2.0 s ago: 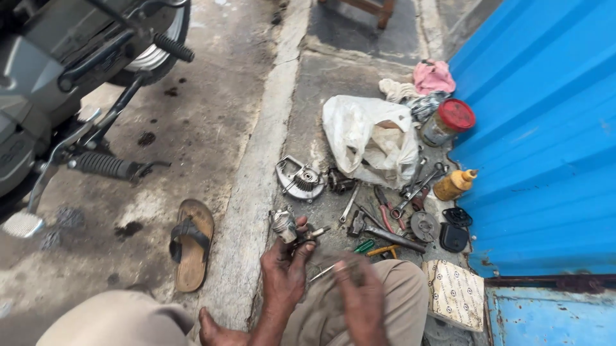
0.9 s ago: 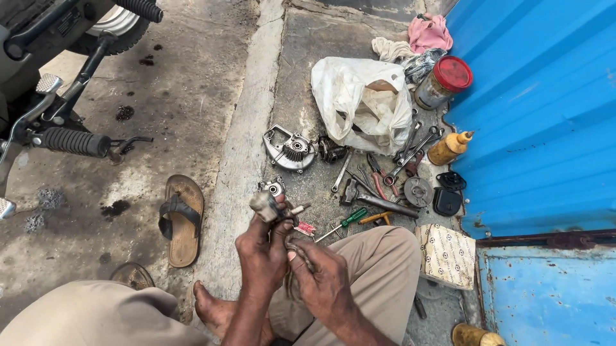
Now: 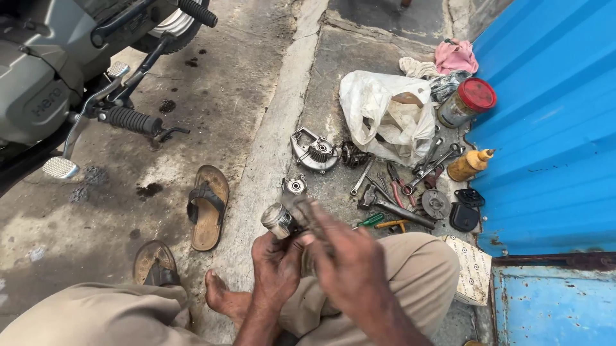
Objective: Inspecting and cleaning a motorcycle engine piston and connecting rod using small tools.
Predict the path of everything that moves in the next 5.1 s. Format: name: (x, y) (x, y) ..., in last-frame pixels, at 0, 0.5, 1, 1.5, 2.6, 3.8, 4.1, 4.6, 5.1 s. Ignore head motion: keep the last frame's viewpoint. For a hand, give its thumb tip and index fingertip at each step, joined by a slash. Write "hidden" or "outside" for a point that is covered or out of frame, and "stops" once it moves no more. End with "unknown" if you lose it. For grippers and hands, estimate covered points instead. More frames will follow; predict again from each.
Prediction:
piston with connecting rod and crankshaft: (283, 224) (248, 221) (191, 244) (170, 274) (259, 257) (246, 266) (264, 262) (269, 268) (270, 272)
dirty grey-brown rag: (309, 223) (288, 290) (358, 295) (403, 299) (403, 299) (405, 265) (397, 267) (359, 267) (359, 267)
flat steel scraper blade: (433, 310) (433, 310) (433, 310) hidden hidden hidden hidden (449, 277) (368, 286)
left hand: (305, 235)/(304, 218) (267, 231)/(262, 212) (186, 264)/(201, 246) (172, 274)/(174, 261) (277, 276)/(275, 253) (266, 279)/(268, 255) (280, 280)/(279, 257) (292, 287)/(289, 263) (296, 288)/(289, 263)
right hand: (307, 239)/(314, 206) (304, 312)/(304, 285) (397, 273)/(409, 260) (327, 269)/(336, 254) (402, 281)/(406, 278) (416, 268)/(419, 251) (404, 275)/(410, 262) (459, 261)/(452, 249) (337, 285)/(353, 273)

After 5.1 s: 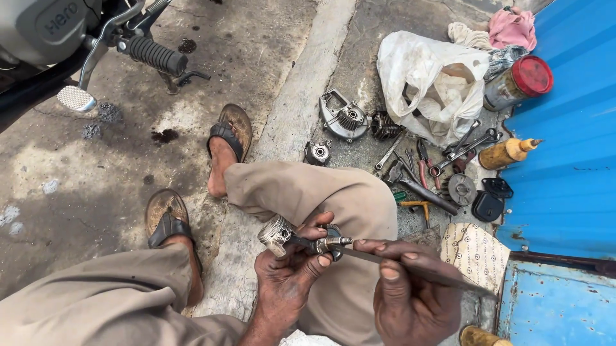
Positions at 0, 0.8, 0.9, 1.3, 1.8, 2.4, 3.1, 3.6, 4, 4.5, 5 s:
piston with connecting rod and crankshaft: (302, 241) (302, 248) (304, 249) (308, 252) (307, 247) (310, 245) (312, 246) (312, 246) (309, 246) (317, 248) (315, 241)
flat steel scraper blade: (414, 269) (360, 308) (362, 310) (363, 311) (417, 300) (414, 286) (410, 286) (410, 290) (404, 289) (383, 296) (453, 270)
right hand: (386, 266)/(407, 255) (336, 285)/(349, 278) (339, 286)/(354, 281) (339, 287)/(353, 283) (377, 277)/(388, 266) (381, 270)/(388, 260) (381, 271)/(386, 260) (375, 273)/(383, 265) (374, 271)/(384, 262) (363, 277)/(377, 271) (432, 266)/(439, 246)

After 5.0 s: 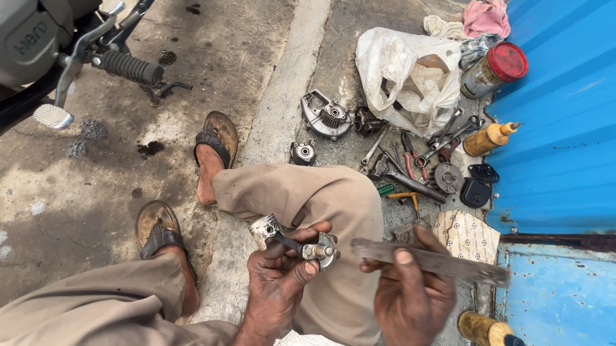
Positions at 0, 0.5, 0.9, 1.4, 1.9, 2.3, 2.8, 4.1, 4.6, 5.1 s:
piston with connecting rod and crankshaft: (294, 244) (304, 248) (302, 248) (293, 230) (286, 217) (268, 231) (264, 227) stops
flat steel scraper blade: (429, 261) (399, 248) (405, 250) (417, 230) (329, 212) (304, 218) (344, 214) (337, 265) (325, 279) (331, 281)
left hand: (315, 267)/(311, 235) (323, 276)/(322, 241) (322, 276)/(322, 244) (308, 247)/(313, 223) (281, 234)/(291, 209) (267, 221)/(288, 211) (271, 223)/(281, 215) (281, 232)/(282, 217) (284, 234)/(283, 221) (282, 234)/(286, 221)
right hand: (409, 259)/(414, 239) (376, 244)/(380, 234) (380, 246)/(385, 236) (393, 229)/(394, 221) (313, 238)/(312, 222) (296, 239)/(293, 235) (344, 212)/(326, 209) (312, 248)/(324, 232) (301, 251)/(311, 241) (307, 253)/(314, 242)

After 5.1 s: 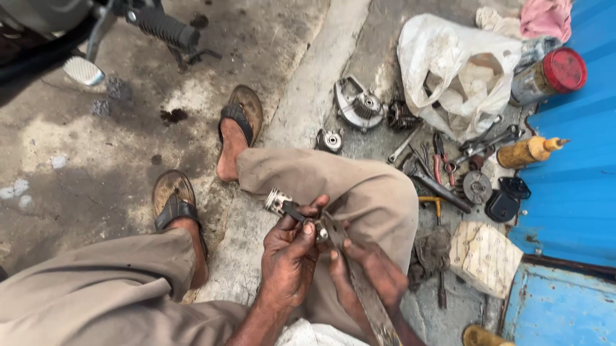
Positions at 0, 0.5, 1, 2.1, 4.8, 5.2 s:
flat steel scraper blade: (362, 285) (366, 287) (368, 290) (371, 291) (362, 253) (397, 265)
left hand: (312, 227)/(317, 213) (311, 225)/(321, 211) (309, 226)/(322, 212) (316, 227)/(328, 218) (326, 238)/(308, 219) (325, 231)/(323, 209)
right hand: (338, 251)/(349, 242) (342, 258)/(352, 249) (340, 260)/(349, 251) (343, 264)/(353, 255) (350, 252)/(349, 236) (357, 235)/(359, 218)

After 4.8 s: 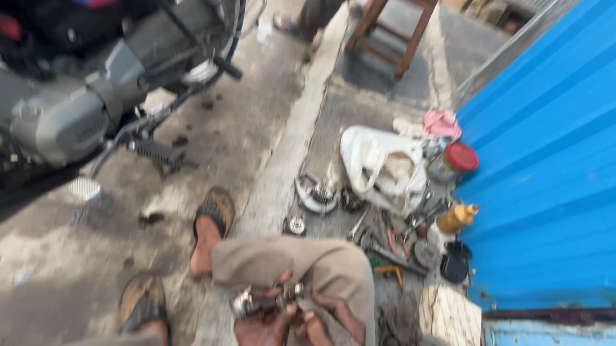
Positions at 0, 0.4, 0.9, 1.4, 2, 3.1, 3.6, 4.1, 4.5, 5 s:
flat steel scraper blade: (327, 321) (353, 322) (345, 338) outside (344, 344) outside outside outside (360, 340) outside
left hand: (293, 311)/(275, 295) (289, 300)/(286, 281) (290, 300)/(282, 285) (292, 301)/(280, 289) (296, 302)/(283, 292) (296, 306)/(287, 291) (297, 308)/(288, 293) (297, 311)/(290, 294) (298, 312)/(292, 295) (296, 316)/(293, 298)
right hand: (316, 321)/(314, 306) (316, 299)/(316, 283) (313, 306)/(312, 289) (310, 315)/(312, 300) (311, 310)/(314, 295) (312, 318)/(316, 305) (313, 314)/(317, 302) (318, 318)/(319, 304) (325, 313)/(326, 298) (325, 318)/(326, 303)

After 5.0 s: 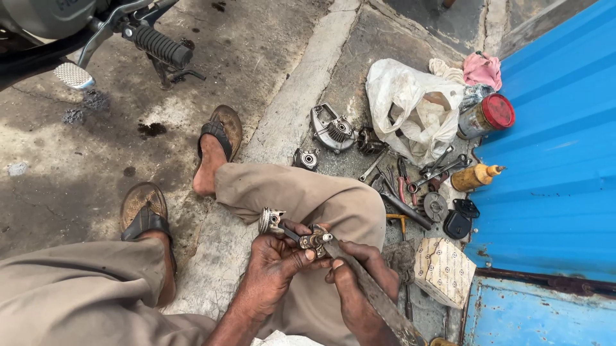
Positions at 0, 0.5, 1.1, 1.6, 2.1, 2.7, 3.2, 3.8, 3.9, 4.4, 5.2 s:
piston with connecting rod and crankshaft: (295, 235) (292, 235) (291, 236) (291, 237) (289, 234) (295, 243) (306, 255) (307, 260) (305, 259) (311, 260) (310, 257)
flat steel scraper blade: (373, 293) (366, 296) (349, 296) (350, 294) (353, 293) (373, 288) (376, 292) (399, 290) (398, 281) (407, 283) (405, 300)
left hand: (312, 252)/(309, 234) (314, 250)/(307, 232) (312, 251)/(303, 233) (310, 251)/(303, 234) (311, 251)/(304, 234) (314, 259)/(312, 240) (320, 276)/(320, 245) (319, 279)/(321, 247) (319, 279)/(320, 247) (325, 279)/(327, 249) (325, 276)/(329, 243)
right hand: (342, 257)/(344, 243) (339, 268)/(345, 250) (327, 255)/(340, 245) (329, 256)/(341, 246) (332, 259)/(343, 246) (341, 261)/(350, 243) (350, 277)/(359, 256) (362, 276)/(361, 256) (361, 273)/(359, 254) (371, 278)/(364, 259) (368, 286)/(366, 268)

